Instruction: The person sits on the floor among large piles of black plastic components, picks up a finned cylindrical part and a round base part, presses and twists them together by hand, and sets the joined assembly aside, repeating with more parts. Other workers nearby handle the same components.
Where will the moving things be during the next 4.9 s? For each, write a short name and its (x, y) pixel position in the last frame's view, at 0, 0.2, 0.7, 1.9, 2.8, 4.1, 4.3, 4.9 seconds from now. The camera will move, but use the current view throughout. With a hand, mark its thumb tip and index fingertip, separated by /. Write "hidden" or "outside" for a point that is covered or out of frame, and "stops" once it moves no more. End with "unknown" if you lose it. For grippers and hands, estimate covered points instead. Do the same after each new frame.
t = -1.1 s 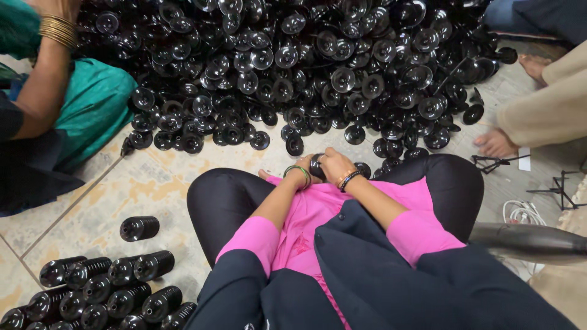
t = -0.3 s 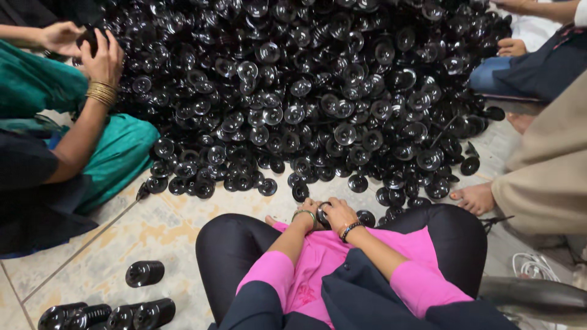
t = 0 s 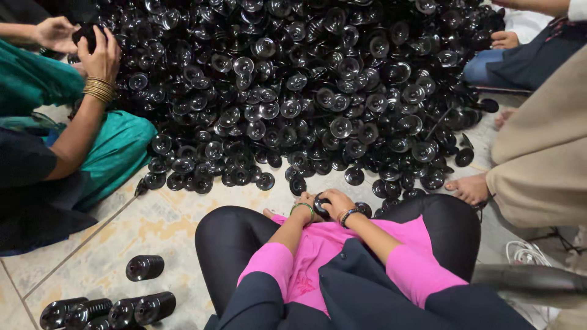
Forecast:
black finned cylindrical stack: (322, 204) (323, 204) (323, 197) (315, 196) (319, 197) (341, 265) (337, 263) (334, 280)
left hand: (325, 224)/(318, 194) (328, 222)/(314, 197) (322, 203)/(320, 191) (313, 208)/(303, 186) (315, 214)/(305, 186) (334, 274)/(320, 227) (330, 267)/(315, 229) (311, 268)/(324, 256)
right hand: (322, 205)/(319, 196) (317, 205)/(323, 185) (323, 192)/(323, 185) (325, 198)/(329, 187) (317, 205)/(331, 187) (328, 279)/(334, 232) (326, 275)/(328, 235) (327, 299)/(318, 251)

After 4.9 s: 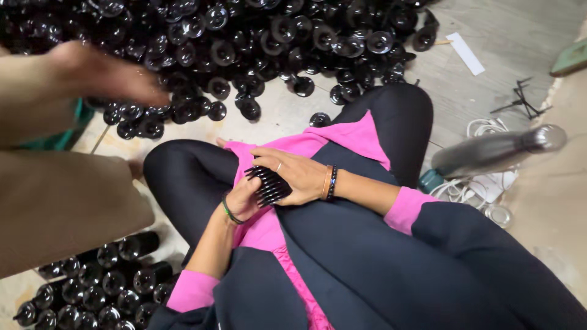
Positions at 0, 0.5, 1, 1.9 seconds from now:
black finned cylindrical stack: (270, 184) (116, 207) (167, 230) (148, 228)
round black plastic disc: (250, 109) (250, 109) (246, 102) (277, 137)
round black plastic disc: (319, 121) (319, 121) (319, 121) (290, 102)
left hand: (255, 180)/(275, 169) (130, 199)/(101, 205) (182, 219)/(156, 237) (187, 159)/(167, 153)
right hand: (275, 204)/(253, 162) (307, 121)/(309, 111) (246, 118)/(245, 113) (296, 106)/(295, 104)

